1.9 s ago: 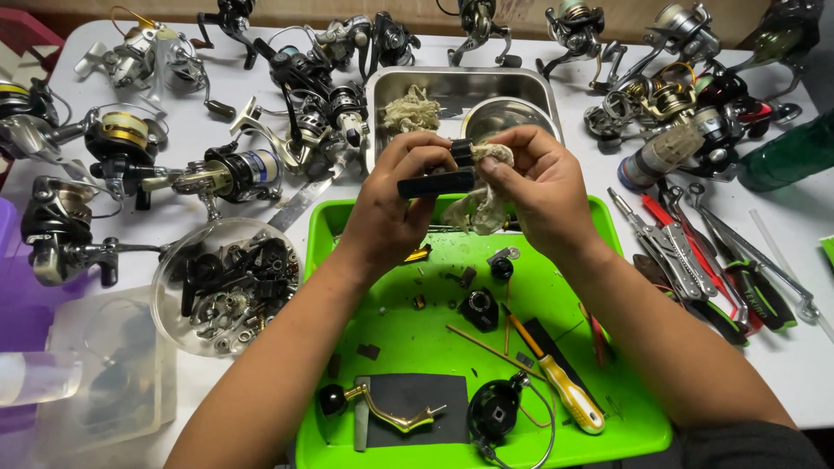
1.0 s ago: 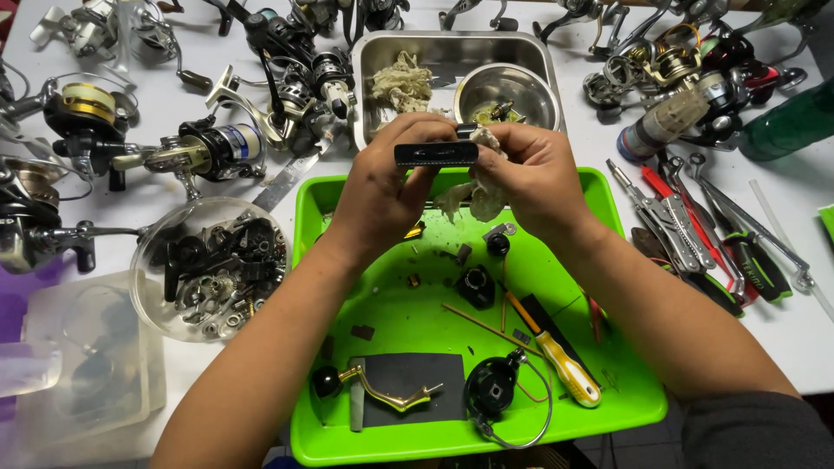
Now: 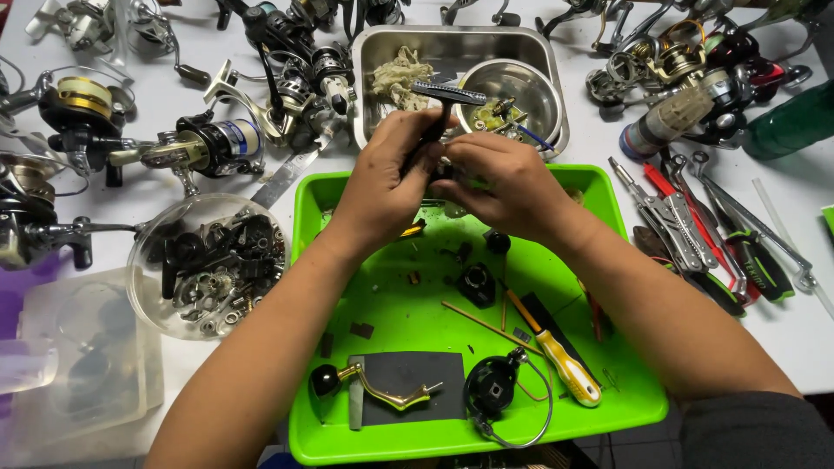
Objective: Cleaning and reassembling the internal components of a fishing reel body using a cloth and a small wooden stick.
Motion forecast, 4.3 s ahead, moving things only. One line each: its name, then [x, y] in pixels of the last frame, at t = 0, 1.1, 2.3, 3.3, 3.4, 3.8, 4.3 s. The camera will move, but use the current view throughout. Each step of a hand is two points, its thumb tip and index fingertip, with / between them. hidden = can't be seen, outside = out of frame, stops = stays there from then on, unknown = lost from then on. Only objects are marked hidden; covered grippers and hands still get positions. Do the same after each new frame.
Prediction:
black fishing reel body: [438, 128] [418, 122] [425, 159] [418, 153] [415, 152] [414, 159] [421, 164]
stained off-white cloth: [450, 195] [440, 184] [457, 201] [520, 138] [521, 137] [501, 164] [488, 176]
left hand: [441, 142]/[452, 114] [410, 128]/[418, 116] [428, 132]/[445, 153] [388, 111]/[414, 92] [383, 108]/[407, 88] [378, 103]/[410, 99] [385, 107]/[420, 105]
right hand: [433, 183]/[444, 163] [439, 162]/[423, 151] [443, 164]/[439, 152] [529, 108]/[499, 91] [540, 102]/[499, 86] [490, 120]/[482, 114] [455, 152]/[448, 130]

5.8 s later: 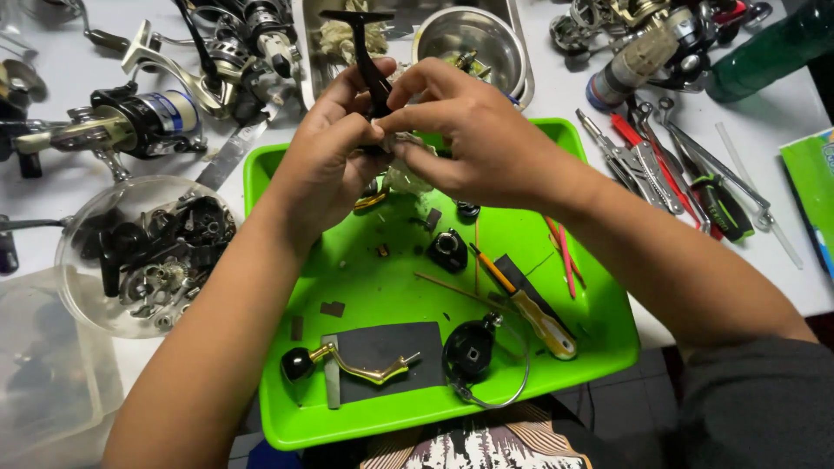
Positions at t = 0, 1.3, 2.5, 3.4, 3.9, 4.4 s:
stained off-white cloth: [405, 167] [404, 168] [395, 170] [394, 177] stops
thin wooden stick: [461, 290] [477, 27] [447, 95] [434, 104] [448, 101] [455, 91]
left hand: [378, 136]/[389, 65] [366, 93]/[383, 69] [373, 114]/[397, 68] [373, 120]/[399, 71] [377, 128]/[406, 71] [376, 127]/[403, 66]
right hand: [394, 150]/[375, 129] [456, 79]/[455, 55] [426, 114]/[426, 104] [413, 120]/[409, 116] [431, 125]/[428, 117] [437, 110]/[442, 100]

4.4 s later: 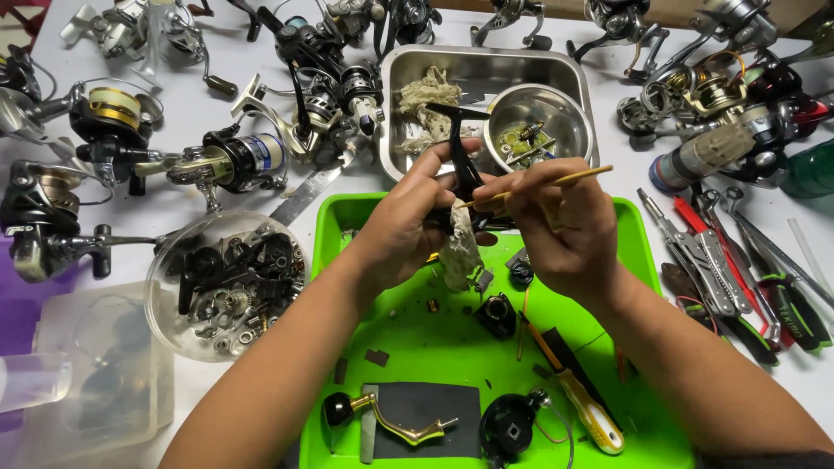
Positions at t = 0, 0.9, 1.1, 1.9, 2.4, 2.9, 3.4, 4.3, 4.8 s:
black fishing reel body: [465, 176] [458, 176] [447, 194] [454, 185] [454, 187] stops
thin wooden stick: [537, 186] [515, 202] [522, 187] [516, 229] [521, 223] [532, 230] [520, 233] [548, 180] [531, 223]
left hand: [450, 201]/[481, 146] [445, 189]/[476, 145] [442, 194]/[472, 147] [447, 186]/[470, 134] [443, 169]/[478, 136] [438, 162]/[473, 136] [443, 166]/[480, 137] stops
right hand: [515, 197]/[522, 190] [491, 210]/[493, 212] [498, 207]/[501, 201] [497, 233]/[486, 228] [500, 229]/[503, 224] [509, 236]/[511, 229] [495, 237]/[496, 228] [525, 193]/[535, 185] [497, 225]/[503, 222]

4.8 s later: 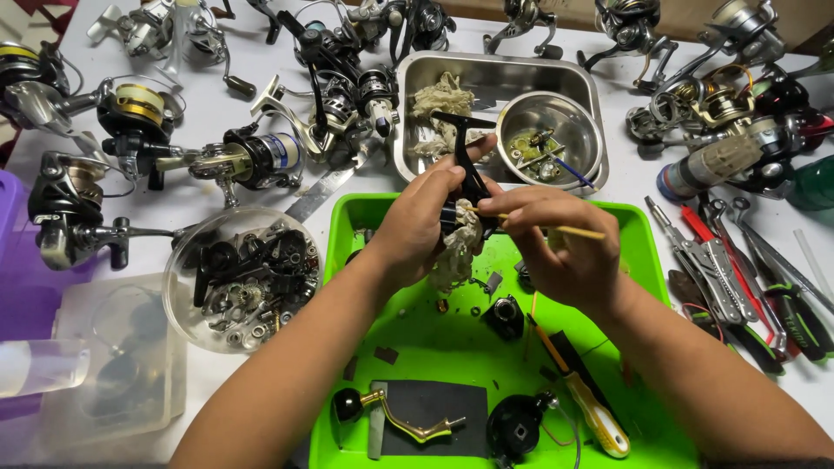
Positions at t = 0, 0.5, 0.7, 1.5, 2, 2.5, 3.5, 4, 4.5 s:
thin wooden stick: [542, 224] [545, 193] [543, 202] [544, 215] [552, 231] [547, 241] [548, 232] [541, 225] [546, 217]
left hand: [459, 168]/[496, 141] [458, 168]/[496, 137] [460, 169]/[497, 137] [462, 165]/[503, 140] [463, 167]/[498, 128] [465, 168]/[504, 126] [447, 157]/[485, 121] [457, 164]/[494, 128] [453, 162]/[491, 127]
right hand: [509, 225]/[515, 222] [522, 202]/[532, 196] [526, 210]/[528, 204] [520, 218]/[521, 213] [515, 229]/[519, 226] [509, 231]/[518, 229] [518, 228]/[527, 226] [522, 228]/[523, 222] [527, 220]/[531, 216]

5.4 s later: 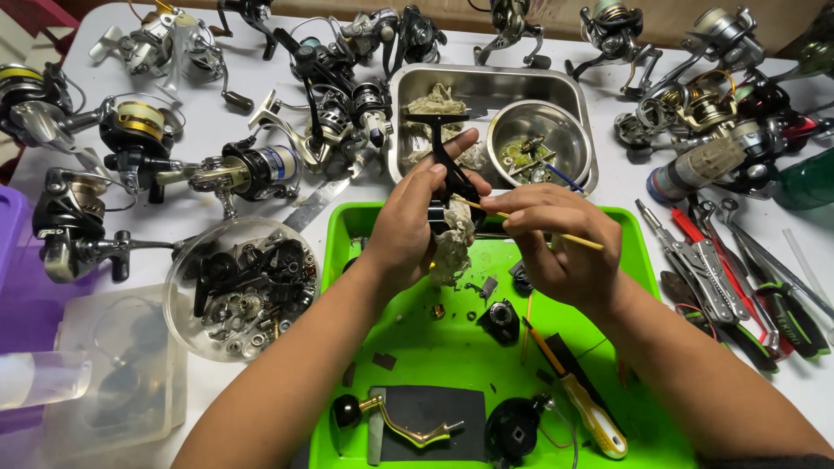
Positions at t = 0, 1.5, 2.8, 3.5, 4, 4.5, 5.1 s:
black fishing reel body: [455, 185] [445, 178] stops
thin wooden stick: [534, 224] [533, 212] [538, 216] [545, 216] [551, 224] [549, 232] [551, 205]
left hand: [438, 166]/[476, 135] [433, 162]/[464, 127] [426, 160]/[462, 124] [430, 164]/[462, 125] [429, 169]/[459, 122] [416, 162]/[448, 119] [427, 165]/[461, 123]
right hand: [514, 229]/[517, 225] [516, 214]/[519, 210] [518, 216]/[523, 214] [521, 216]/[526, 212] [523, 223]/[529, 218] [524, 233]/[534, 227] [533, 209]/[540, 202]

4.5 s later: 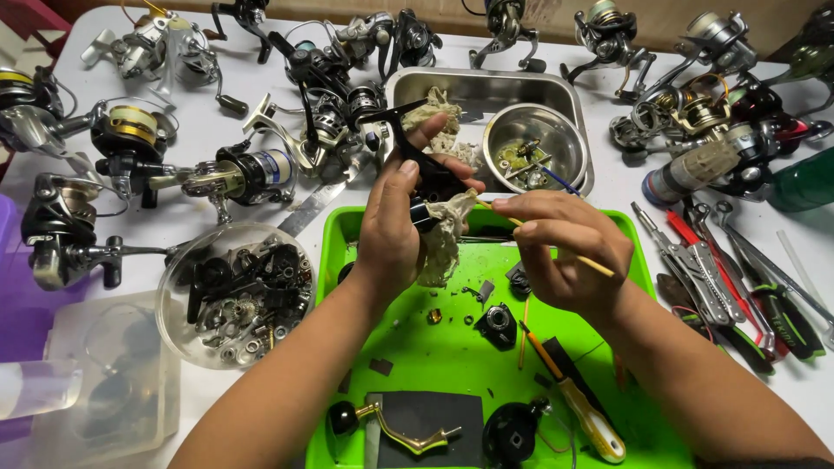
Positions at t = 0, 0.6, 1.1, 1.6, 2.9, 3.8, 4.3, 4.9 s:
black fishing reel body: [434, 181] [439, 182] [449, 186] [446, 183] [437, 185] [448, 195] [446, 197] [436, 203]
stained off-white cloth: [443, 237] [457, 240] [462, 248] [463, 252] [442, 248] [441, 266] [442, 257] [491, 219]
thin wooden stick: [543, 236] [545, 208] [523, 232] [537, 205] [518, 205] [463, 242] [475, 245] [543, 198]
left hand: [411, 165]/[442, 123] [422, 169]/[455, 127] [432, 168]/[467, 136] [452, 203]/[460, 160] [440, 202]/[455, 150] [439, 177]/[464, 156] [433, 175]/[460, 157] [421, 167]/[445, 149]
right hand: [519, 237]/[528, 231] [528, 212]/[534, 205] [500, 231]/[502, 225] [526, 209]/[531, 206] [524, 202]/[504, 198] [453, 241]/[446, 227] [456, 237]/[451, 232] [525, 194]/[513, 192]

